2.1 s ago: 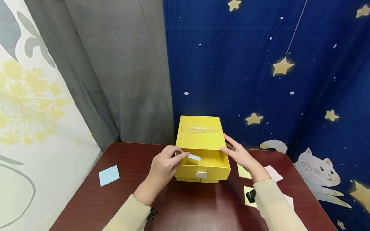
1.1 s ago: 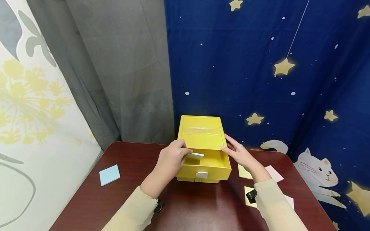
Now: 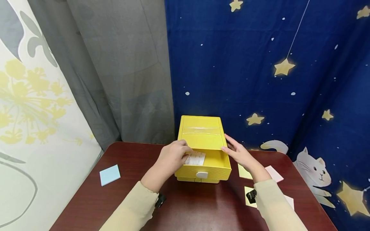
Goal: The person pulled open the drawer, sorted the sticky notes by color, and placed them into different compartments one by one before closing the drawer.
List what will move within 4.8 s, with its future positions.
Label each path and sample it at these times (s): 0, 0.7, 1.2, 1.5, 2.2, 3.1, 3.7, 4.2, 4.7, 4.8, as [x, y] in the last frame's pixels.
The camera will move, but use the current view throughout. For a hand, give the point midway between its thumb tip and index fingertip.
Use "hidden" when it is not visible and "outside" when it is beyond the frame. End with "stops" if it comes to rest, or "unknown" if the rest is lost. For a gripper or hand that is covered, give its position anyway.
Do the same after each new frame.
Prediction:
left hand: [187, 155] [187, 151] [176, 145] [163, 148] [146, 158] [117, 173] [108, 176] [102, 175] stops

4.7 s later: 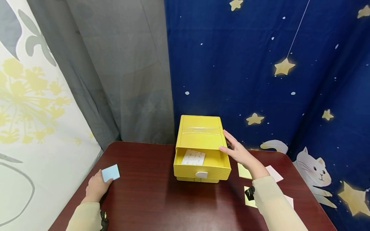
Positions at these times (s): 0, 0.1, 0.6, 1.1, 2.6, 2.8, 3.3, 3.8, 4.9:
blue sticky note pad: [110, 173] [110, 173] [110, 173] [110, 173] [116, 170] [118, 167] [125, 162] [131, 157] [145, 152]
left hand: [101, 176] [101, 175] [101, 176] [105, 181] [107, 168] [109, 168] [116, 167] [123, 162] [136, 158]

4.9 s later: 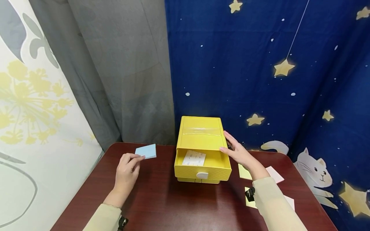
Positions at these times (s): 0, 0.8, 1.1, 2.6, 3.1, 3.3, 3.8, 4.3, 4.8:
blue sticky note pad: [146, 152] [158, 149] [163, 149] [186, 158] [193, 160] [194, 160] [197, 158] [200, 156] [202, 156]
left hand: [137, 158] [148, 157] [153, 155] [178, 164] [184, 164] [186, 163] [188, 159] [190, 158] [193, 156]

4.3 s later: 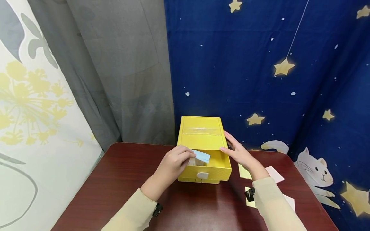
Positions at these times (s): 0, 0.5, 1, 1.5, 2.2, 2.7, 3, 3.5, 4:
left hand: [190, 157] [193, 156] [194, 157] [193, 158] [194, 157] [190, 163] [188, 166] stops

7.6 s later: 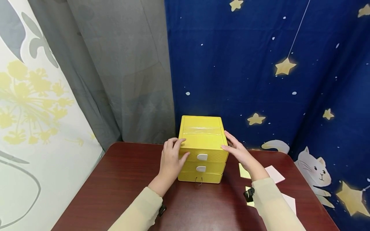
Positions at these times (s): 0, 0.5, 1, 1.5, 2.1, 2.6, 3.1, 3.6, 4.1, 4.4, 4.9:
left hand: [184, 147] [181, 139] stops

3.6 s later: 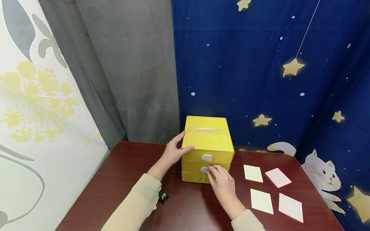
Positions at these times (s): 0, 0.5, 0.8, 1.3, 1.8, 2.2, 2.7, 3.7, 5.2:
yellow drawer with white handle: [205, 168] [206, 169] [206, 170] [206, 172] [206, 173] [206, 174] [207, 176] [206, 178] [207, 180]
right hand: [204, 170] [204, 169] [204, 171] [204, 174] [204, 177] [205, 179] [205, 183] [205, 188] [206, 194]

